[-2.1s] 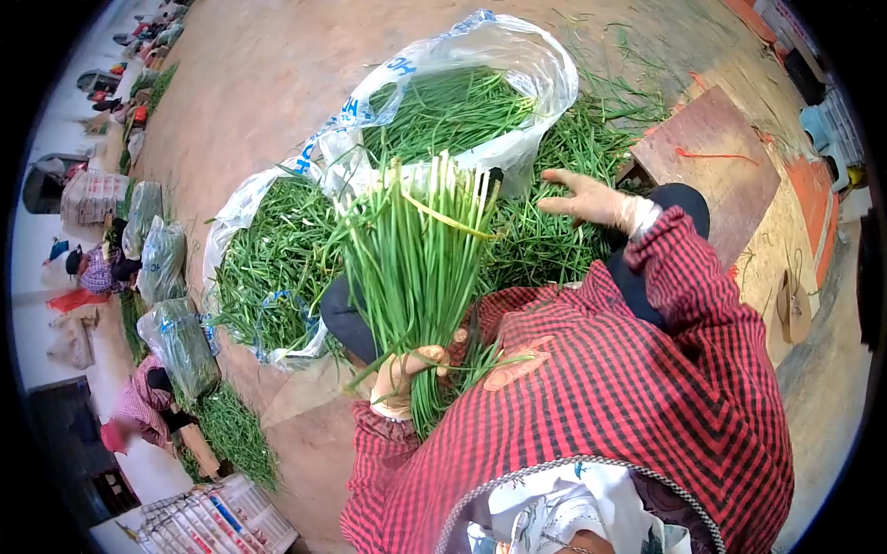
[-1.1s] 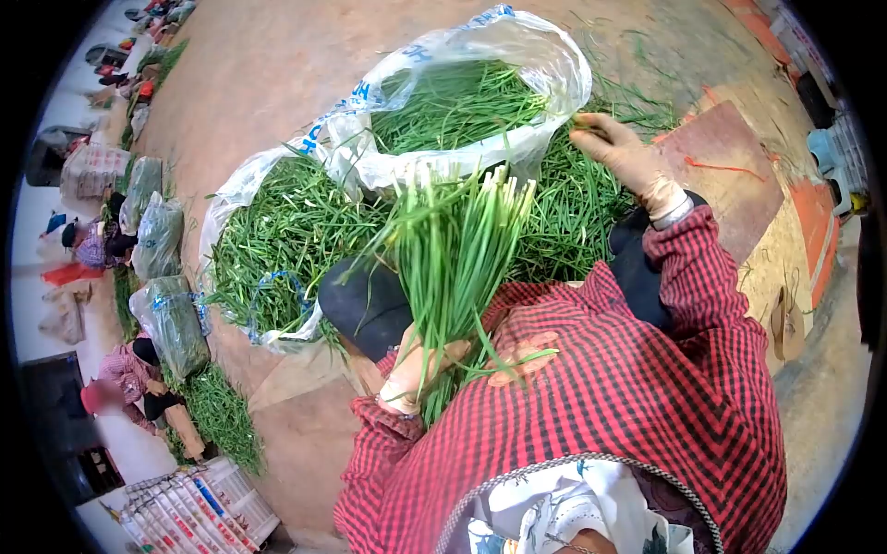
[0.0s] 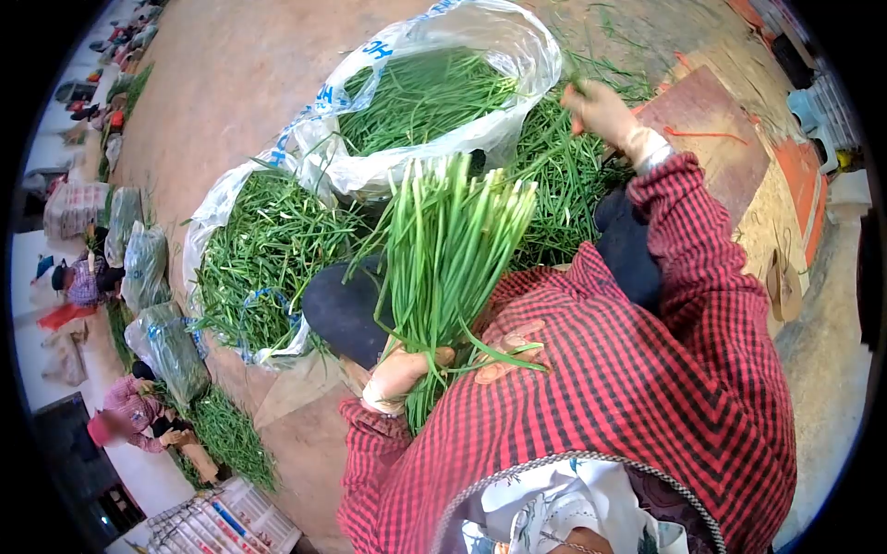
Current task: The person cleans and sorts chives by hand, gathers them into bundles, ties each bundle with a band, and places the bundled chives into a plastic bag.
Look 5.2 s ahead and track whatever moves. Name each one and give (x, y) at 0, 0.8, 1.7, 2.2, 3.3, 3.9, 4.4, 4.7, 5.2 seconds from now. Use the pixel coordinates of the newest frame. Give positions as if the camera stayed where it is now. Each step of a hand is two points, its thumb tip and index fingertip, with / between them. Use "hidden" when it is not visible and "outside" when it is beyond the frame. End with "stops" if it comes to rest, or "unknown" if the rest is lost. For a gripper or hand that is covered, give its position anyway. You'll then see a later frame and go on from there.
bunch of trimmed green chives: (443, 263) (458, 266) (466, 268) (459, 276) (476, 290) (458, 282) (465, 293) (469, 304) (461, 300)
left hand: (449, 354)/(449, 322) (458, 356)/(460, 319) (461, 359)/(464, 327) (453, 373)/(452, 340) (446, 347)/(440, 298) (403, 348)/(416, 287) (399, 361)/(417, 305) (402, 361)/(426, 312) (392, 360)/(412, 315)
right hand: (556, 102)/(558, 91) (539, 112)/(546, 93) (549, 143)/(551, 109) (561, 141)/(560, 147) (457, 210)/(456, 199) (496, 207)/(486, 170) (519, 171)/(527, 156) (504, 256)/(500, 227) (564, 176)/(562, 151)

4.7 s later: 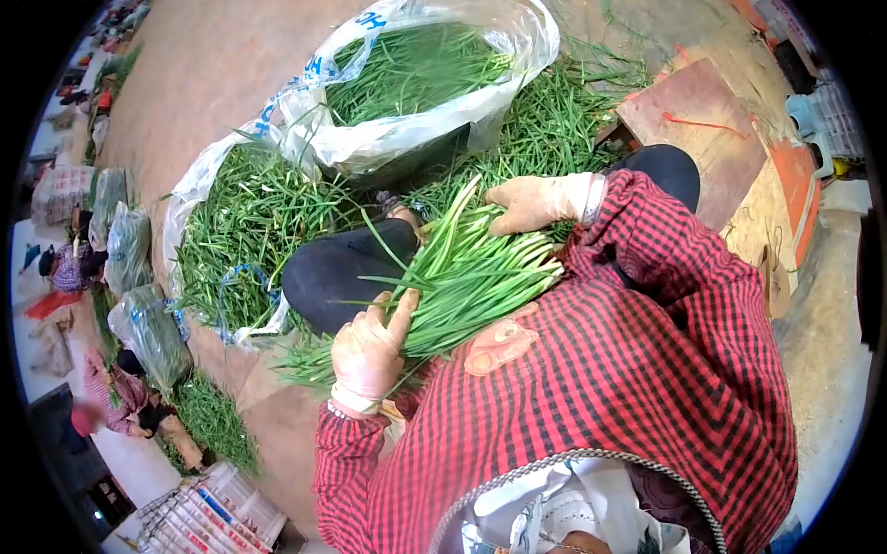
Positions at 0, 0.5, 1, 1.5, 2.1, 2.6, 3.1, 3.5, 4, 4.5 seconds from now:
bunch of trimmed green chives: (457, 281) (449, 276) (437, 281) (433, 283) (449, 284) (466, 290) (451, 278) (389, 237) (446, 248) (465, 248)
left hand: (386, 341)/(412, 288) (376, 340)/(397, 291) (366, 344)/(385, 294) (366, 340)/(388, 288) (379, 327)/(406, 283) (395, 319)/(416, 295) (391, 328)/(392, 284) (400, 312)/(393, 288) (443, 337)/(442, 314) (454, 342)/(451, 308)
right hand: (495, 231)/(492, 202) (562, 151)/(560, 127) (561, 136)/(557, 130) (497, 268)/(504, 254) (476, 231)/(481, 213) (519, 150)/(519, 142) (501, 142)/(508, 159) (553, 139)/(544, 117) (505, 146)/(501, 135) (503, 166)/(494, 157)

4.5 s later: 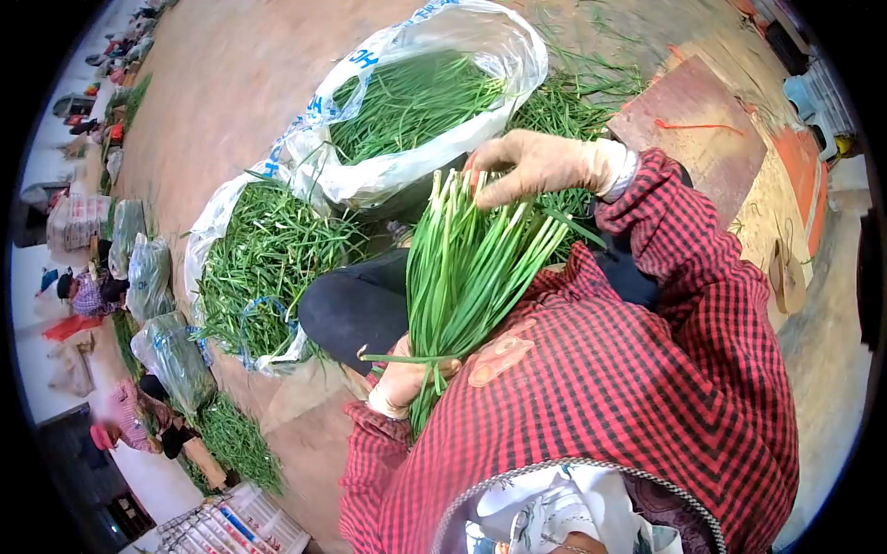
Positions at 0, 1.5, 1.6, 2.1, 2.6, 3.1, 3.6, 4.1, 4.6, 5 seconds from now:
bunch of trimmed green chives: (462, 277) (444, 272) (438, 270) (436, 178) (587, 121) (534, 187) (549, 168) (511, 229) (521, 257) (533, 264)
left hand: (455, 366)/(452, 334) (451, 344)/(464, 331) (445, 346)/(460, 329) (461, 253)/(399, 206) (443, 183)/(425, 155) (396, 162)/(403, 108) (418, 240)/(420, 176) (402, 193)/(417, 139) (458, 186)/(462, 137) (473, 190)/(465, 149)
right hand: (484, 200)/(479, 191) (462, 141)/(445, 148) (509, 78)/(490, 86) (439, 216)/(425, 168) (580, 137)/(549, 115) (556, 235)/(522, 197) (568, 206)/(527, 167) (486, 187)/(469, 180) (436, 189)/(398, 129) (416, 168)/(406, 165)

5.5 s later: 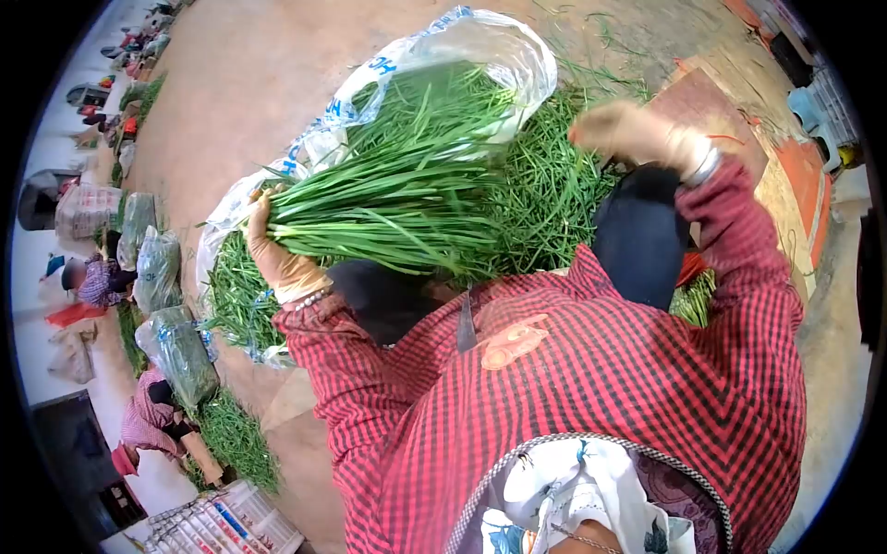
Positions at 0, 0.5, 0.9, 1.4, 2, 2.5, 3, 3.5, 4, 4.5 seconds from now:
bunch of trimmed green chives: (381, 208) (409, 190) (393, 210) (432, 205) (429, 210) (430, 219) (409, 225) (759, 36) (734, 141) (689, 107)
left hand: (265, 201)/(262, 188) (271, 195)/(274, 185) (249, 219)/(239, 207) (235, 205)/(243, 184) (231, 223)/(227, 193) (239, 236)/(240, 205) (233, 248)/(223, 228) outside (691, 89)/(670, 72) (464, 130)/(437, 100)
right hand: (584, 119)/(574, 108) (439, 203)/(452, 211) (584, 161)/(577, 148) (605, 115)/(595, 117) (573, 160)/(561, 154) (558, 174)/(557, 201) (593, 126)/(580, 121) (590, 90)/outside (719, 105)/(729, 74) (638, 76)/(640, 47)

